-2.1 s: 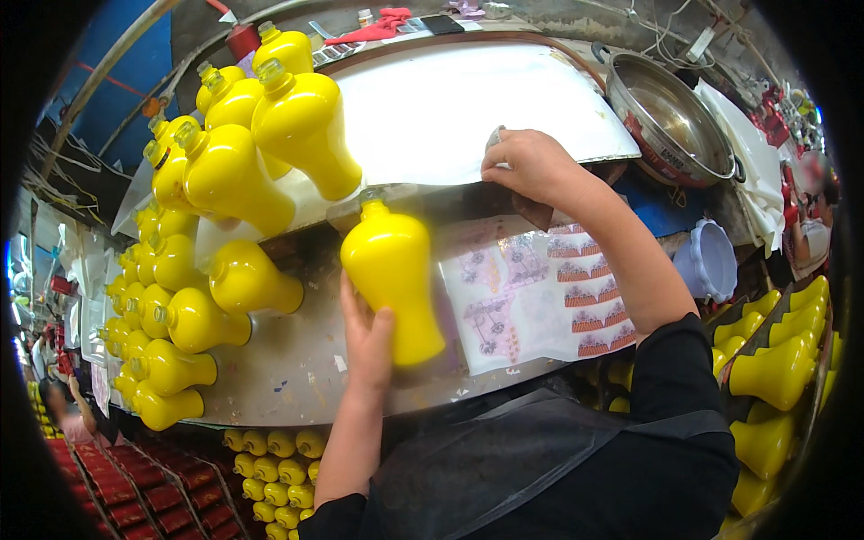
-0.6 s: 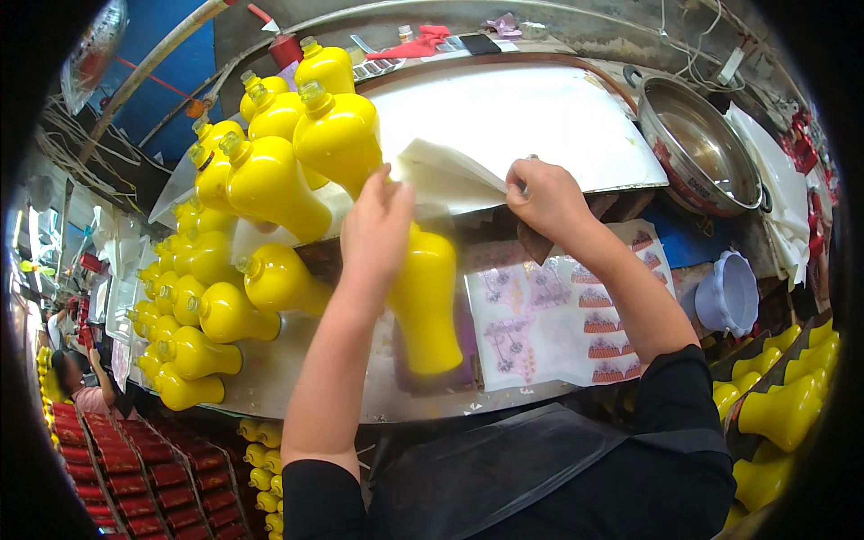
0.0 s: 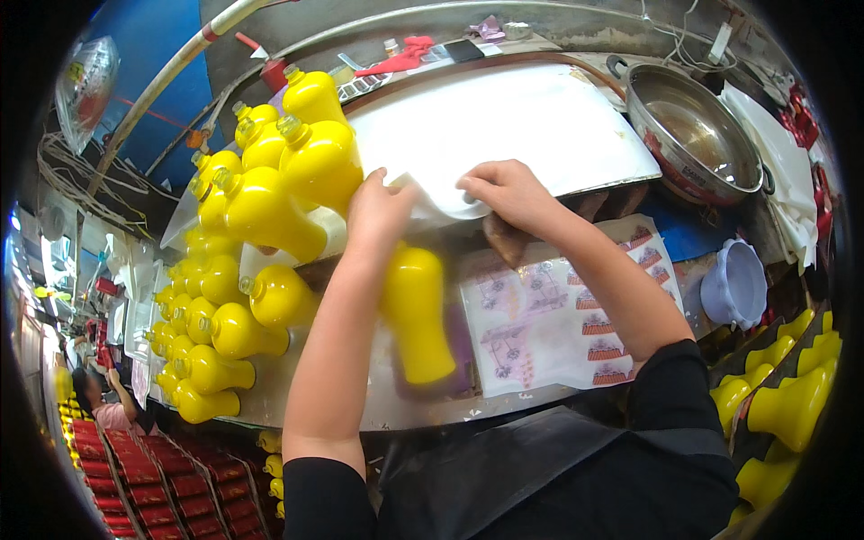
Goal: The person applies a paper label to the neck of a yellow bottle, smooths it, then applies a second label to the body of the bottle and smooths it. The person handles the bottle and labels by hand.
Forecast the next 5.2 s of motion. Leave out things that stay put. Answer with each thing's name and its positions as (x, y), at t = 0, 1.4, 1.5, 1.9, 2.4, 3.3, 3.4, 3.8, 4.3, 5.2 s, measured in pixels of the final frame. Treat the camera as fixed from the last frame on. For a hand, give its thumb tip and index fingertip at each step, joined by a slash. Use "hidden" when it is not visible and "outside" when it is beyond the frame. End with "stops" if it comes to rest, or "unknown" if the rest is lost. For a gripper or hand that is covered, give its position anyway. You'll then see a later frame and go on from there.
white cover sheet: (497, 139) (489, 143) (490, 142) (491, 141) (491, 141) (489, 141) (489, 140) (506, 134) (566, 120) (741, 82)
brown flat scraper: (505, 239) (454, 250) (454, 249) (454, 250) (454, 250) (456, 249) (455, 250) (557, 189) (563, 224) (792, 155)
left hand: (412, 189)/(387, 172) (412, 198)/(404, 167) (405, 191)/(402, 167) (400, 182)/(401, 164) (412, 196)/(399, 162) (412, 194)/(402, 164) (413, 195)/(403, 164) (395, 212)/(396, 174) (382, 227)/(383, 197) (413, 338)/(392, 295)
right hand: (463, 182)/(463, 189) (417, 199)/(419, 193) (416, 199)/(420, 192) (418, 198)/(422, 194) (419, 200)/(422, 195) (423, 192)/(424, 191) (424, 191)/(425, 191) (543, 136)/(546, 137) (533, 163)/(557, 157) unknown

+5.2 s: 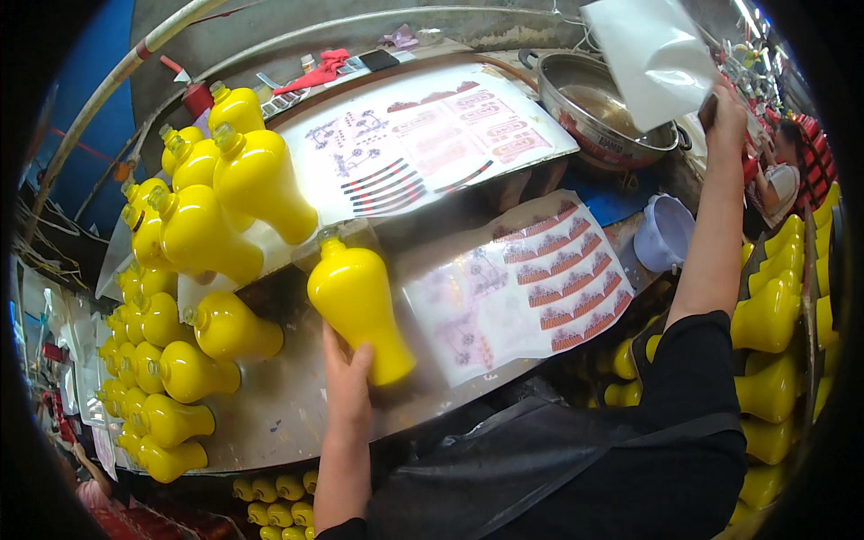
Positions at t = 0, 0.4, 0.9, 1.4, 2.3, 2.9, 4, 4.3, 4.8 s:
yellow vase-shaped bottle: (358, 308) (359, 309) (359, 312) (356, 311) (352, 310) (353, 304) (357, 303) (356, 305) (349, 324)
white cover sheet: (651, 57) (690, 134) hidden hidden hidden hidden hidden hidden hidden
brown flat scraper: (707, 112) (631, 146) (437, 341) (438, 355) (427, 298) hidden hidden hidden (578, 387)
left hand: (368, 342)/(336, 305) (372, 339)/(341, 304) (368, 322)/(338, 288) (365, 324)/(318, 297) (372, 325)/(334, 296) (372, 337)/(349, 307) (356, 321)/(321, 284) (361, 322)/(319, 287) (446, 362)/(428, 348)
right hand: (715, 83)/(712, 68) (620, 96)/(610, 91) (384, 301)/(380, 243) (394, 310)/(387, 252) (385, 247)/(354, 234) (392, 244)/(356, 226) (558, 351)/(559, 332) (565, 347)/(559, 331) (566, 336)/(562, 330)

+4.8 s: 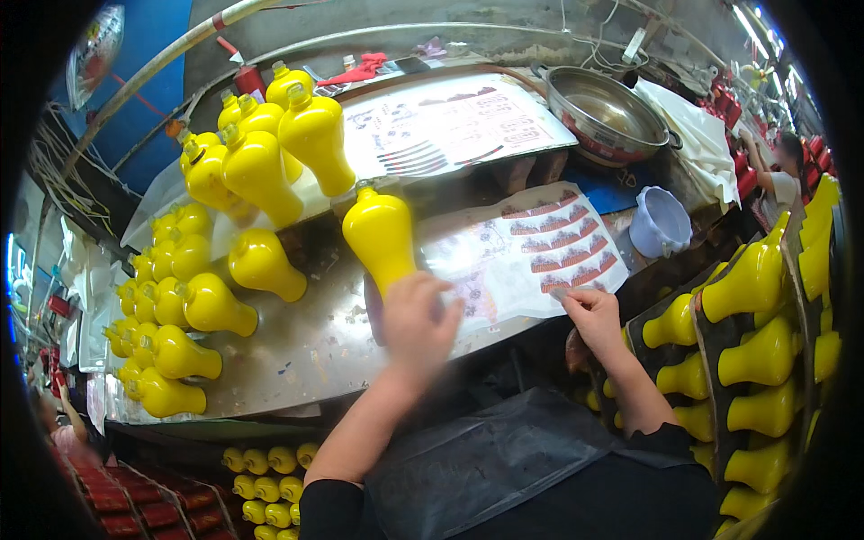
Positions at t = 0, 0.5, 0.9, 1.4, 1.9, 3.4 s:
brown flat scraper: (576, 351) (498, 381) (502, 338) (514, 334) (504, 297) (471, 330)
red patterned label strip: (583, 293) (458, 291) (423, 301) (398, 319) (398, 300) (409, 301)
left hand: (455, 302)/(441, 285) (462, 290)/(453, 281) (415, 305)/(420, 289) (379, 314)/(368, 298) (379, 311)/(358, 299) (399, 294)/(365, 265)
right hand: (565, 300)/(561, 296) (481, 312)/(466, 283) (452, 298)/(430, 266) (451, 334)/(452, 335) (447, 281)/(453, 286) (421, 297)/(420, 266)

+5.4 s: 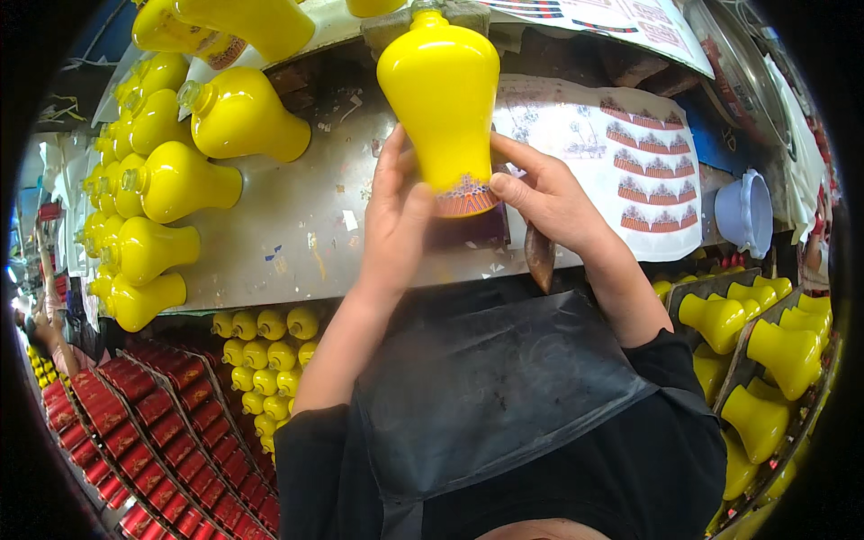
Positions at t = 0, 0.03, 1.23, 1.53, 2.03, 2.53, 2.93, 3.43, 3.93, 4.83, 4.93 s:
brown flat scraper: (540, 255) (538, 256) (530, 252) (539, 159) (482, 171) (492, 166) (499, 162) (508, 158) (441, 208) (497, 246) (496, 246)
red patterned label strip: (463, 200) (463, 198) (464, 191) (465, 190) (460, 190) (464, 190) (456, 193) (468, 184) stops
left hand: (430, 184)/(398, 128) (433, 183)/(398, 126) (441, 178)/(398, 120) (453, 197)/(407, 125) (435, 194)/(404, 124) (401, 185)/(381, 121) (378, 188)/(364, 143) (461, 238)/(434, 185) (450, 229)/(424, 185) (456, 237)/(426, 183) (457, 237)/(423, 183)
right hand: (492, 180)/(479, 136) (490, 181)/(478, 135) (487, 165)/(482, 128) (544, 127)/(531, 118) (501, 172)/(496, 149) (466, 254)/(441, 248) (455, 233)/(432, 216) (514, 152)/(526, 125) (475, 230)/(447, 215) (466, 198)/(493, 107) (467, 195)/(496, 106)

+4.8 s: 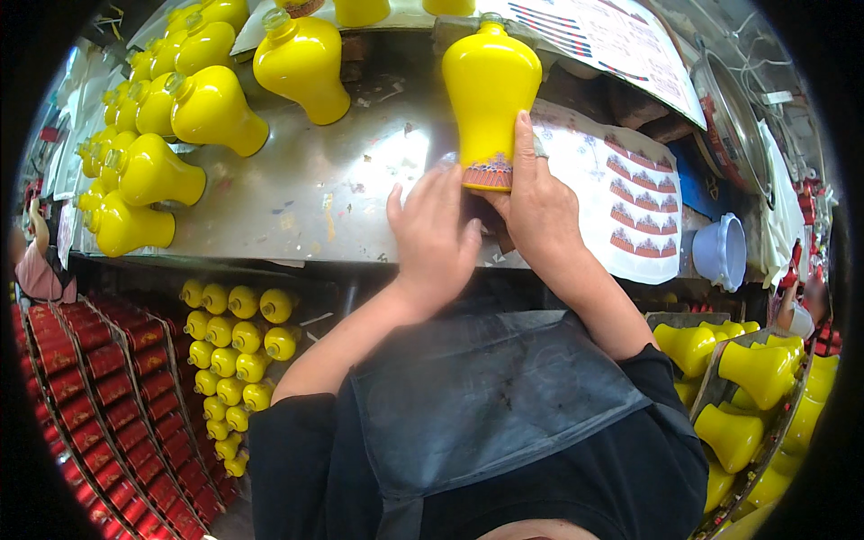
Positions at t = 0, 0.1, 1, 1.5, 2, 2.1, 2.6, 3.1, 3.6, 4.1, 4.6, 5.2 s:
brown flat scraper: (505, 236) (504, 236) (518, 240) (537, 246) (542, 250) (544, 235) (546, 246) (544, 227) (532, 251) (520, 220) (527, 248) (516, 245)
red patterned label strip: (487, 174) (490, 172) (503, 159) (478, 175) (493, 184) (495, 182) (494, 177) (498, 177) (492, 178) (487, 176) stops
left hand: (469, 223)/(455, 165) (470, 222)/(453, 164) (491, 191)/(481, 160) (483, 184)/(470, 114) (481, 185)/(453, 107) (480, 188)/(450, 110) (486, 177)/(443, 108) (491, 184)/(460, 103) (487, 177)/(446, 106) (492, 176)/(445, 108) (480, 170)/(449, 107) (479, 172)/(448, 107)
right hand: (482, 190)/(524, 115) (484, 188)/(527, 114) (498, 169)/(538, 109) (504, 188)/(521, 127) (529, 198)/(532, 176) (541, 193)/(541, 173) (529, 167)/(518, 181) (531, 157)/(517, 172) (511, 177)/(512, 184) (510, 147)/(522, 127) (500, 171)/(509, 135) (502, 165)/(506, 136)

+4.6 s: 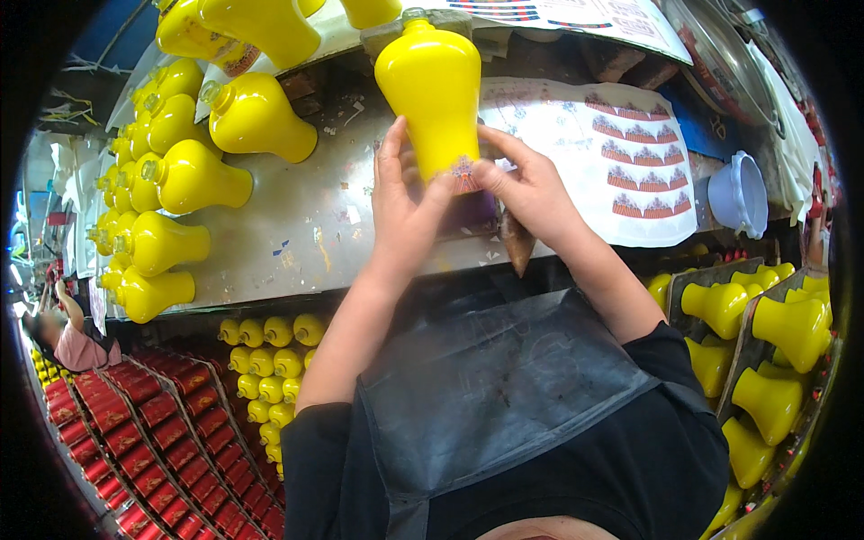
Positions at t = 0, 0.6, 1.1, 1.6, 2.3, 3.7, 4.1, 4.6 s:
brown flat scraper: (517, 242) (506, 239) (524, 229) (521, 250) (501, 239) (495, 227) (513, 237) (490, 278)
left hand: (448, 174)/(403, 117) (448, 176)/(403, 118) (459, 186)/(413, 118) (446, 191)/(401, 122) (425, 160)/(399, 123) (450, 170)/(400, 129) (447, 166)/(399, 125) (438, 167)/(401, 126)
right hand: (468, 170)/(476, 127) (471, 163)/(475, 128) (490, 158)/(475, 136) (492, 176)/(481, 140) (461, 163)/(474, 114) (455, 153)/(465, 112) (478, 161)/(470, 122) (483, 213)/(482, 163)

